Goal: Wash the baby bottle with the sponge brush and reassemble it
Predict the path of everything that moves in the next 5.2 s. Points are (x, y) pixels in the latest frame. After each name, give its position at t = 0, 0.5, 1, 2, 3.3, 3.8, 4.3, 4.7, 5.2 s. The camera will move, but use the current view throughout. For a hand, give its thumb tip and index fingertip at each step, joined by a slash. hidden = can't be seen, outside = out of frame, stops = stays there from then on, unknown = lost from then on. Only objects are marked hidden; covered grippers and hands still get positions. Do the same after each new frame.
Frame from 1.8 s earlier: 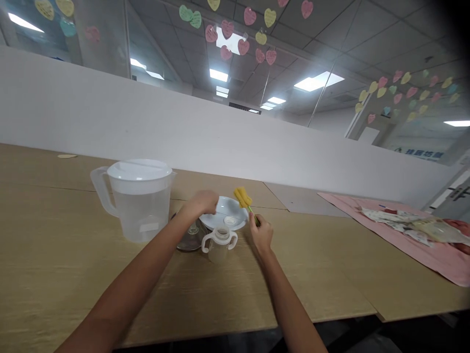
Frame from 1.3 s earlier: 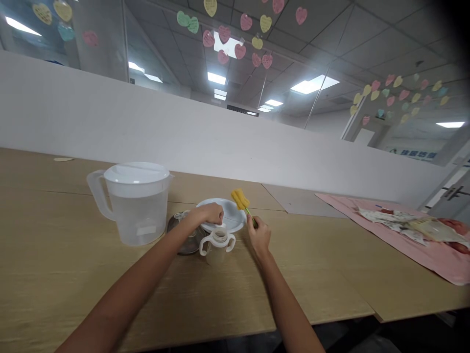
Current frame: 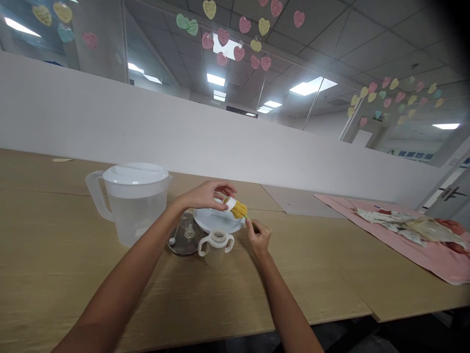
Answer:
yellow sponge brush with green handle: (244, 216) (244, 217) (246, 210) (248, 209) (247, 209) (247, 208) (261, 206) stops
clear baby bottle with white handles: (215, 247) (215, 247) (215, 247) (215, 247) (215, 247) (215, 248) (228, 247) (232, 248) (234, 244)
white screw collar ring: (231, 204) (232, 204) (227, 207) (189, 231) stops
left hand: (228, 207)/(236, 193) (230, 208)/(240, 191) (226, 213)/(238, 185) (196, 230)/(192, 223) (191, 232)/(188, 229) (226, 249)/(224, 230) (228, 250)/(240, 235) (233, 256)/(243, 241) (235, 253)/(248, 240)
right hand: (247, 222)/(247, 229) (248, 222)/(248, 232) (251, 220)/(251, 230) (253, 218)/(253, 228) (252, 218)/(252, 227) (252, 218)/(252, 227) (262, 219)/(260, 215) stops

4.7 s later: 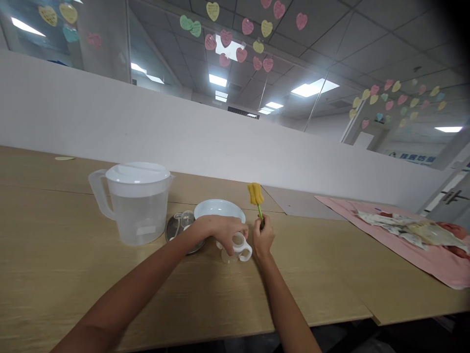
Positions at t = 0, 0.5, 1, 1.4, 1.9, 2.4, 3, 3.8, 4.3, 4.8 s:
yellow sponge brush with green handle: (258, 206) (262, 206) (252, 208) (244, 210) (241, 221) (251, 224) (250, 228) (249, 234) stops
clear baby bottle with white handles: (232, 248) (233, 244) (222, 197) (213, 196) (225, 211) (212, 196) (232, 250) (223, 246) stops
thin wire straw brush: (221, 218) (221, 218) (221, 218) (221, 218) (221, 218) (221, 218) (221, 218) (234, 215) (234, 217) (244, 213)
left hand: (233, 256)/(243, 242) (235, 254)/(248, 241) (232, 207)/(235, 190) (223, 204)/(225, 191) (227, 217)/(233, 209) (219, 201)/(223, 184) (241, 259)/(246, 240) (192, 218)/(191, 219) (190, 225)/(194, 219) (192, 204)/(196, 201)
right hand: (260, 221)/(257, 217) (262, 219)/(260, 215) (257, 221)/(256, 214) (254, 221)/(251, 215) (243, 224)/(243, 218) (258, 227)/(255, 231) (251, 218)/(250, 231) (250, 217)/(246, 224) (250, 218)/(247, 225) (259, 213)/(253, 219)

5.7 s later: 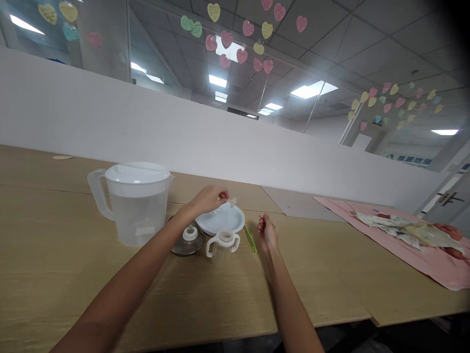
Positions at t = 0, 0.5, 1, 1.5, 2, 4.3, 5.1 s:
clear nipple with weighted straw: (232, 202) (233, 204) (236, 207) (239, 208) (244, 211) (220, 215) (243, 208)
thin wire straw brush: (250, 209) (249, 211) (246, 213) (244, 214) (248, 215) (235, 220) hidden
left hand: (225, 200)/(227, 201) (228, 202)/(230, 204) (231, 203)/(233, 204) (233, 204)/(237, 206) (237, 209)/(242, 212) (221, 212)/(223, 217) (242, 209)/(244, 215)
right hand: (265, 213)/(261, 217) (263, 213)/(259, 217) (256, 213)/(252, 217) (250, 216)/(245, 218) (255, 214)/(250, 218) (251, 218)/(246, 223) (249, 219)/(248, 231)

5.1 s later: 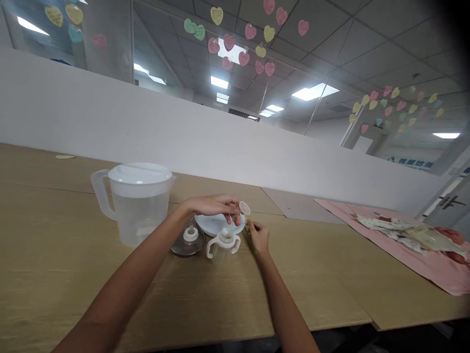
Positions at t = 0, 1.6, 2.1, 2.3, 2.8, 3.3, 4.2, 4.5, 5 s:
white screw collar ring: (191, 234) (191, 234) (191, 234) (190, 235) (201, 213) (240, 217) stops
clear nipple with weighted straw: (243, 209) (228, 230) (226, 235) stops
left hand: (243, 211)/(244, 217) (222, 230)/(226, 230) (195, 225)/(195, 224) (201, 230)/(197, 225) (201, 204)/(204, 206) (240, 211)/(242, 211) (245, 215)/(247, 215) (244, 216)/(247, 216) (242, 216)/(245, 217)
right hand: (249, 221)/(248, 232) (248, 221)/(247, 231) (247, 222)/(246, 231) (247, 222)/(247, 233) (258, 219)/(254, 219) (248, 222)/(244, 216) (245, 219)/(244, 217) (244, 220)/(244, 219) (244, 220)/(244, 221)

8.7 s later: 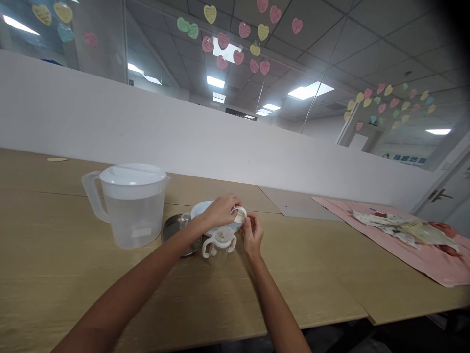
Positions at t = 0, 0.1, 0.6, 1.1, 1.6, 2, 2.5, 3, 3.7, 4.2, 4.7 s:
white screw collar ring: (239, 215) (239, 214) (240, 217) (244, 211) (231, 231) (226, 233) stops
left hand: (236, 211)/(241, 210) (236, 209)/(241, 209) (242, 215)/(247, 213) (238, 211)/(242, 197) (220, 249)/(218, 225) (221, 249)/(219, 227) (221, 249)/(219, 227) (220, 246)/(219, 226) (219, 247)/(216, 236) (218, 247)/(217, 235) (217, 246)/(221, 242)
right hand: (246, 218)/(244, 216) (248, 216)/(244, 212) (246, 215)/(243, 214) (253, 212)/(250, 209) (241, 230)/(240, 222) (236, 231)/(235, 221) (230, 230)/(225, 216) (227, 234)/(231, 214) (229, 235)/(234, 221) (230, 231)/(232, 218) (231, 226)/(226, 219)

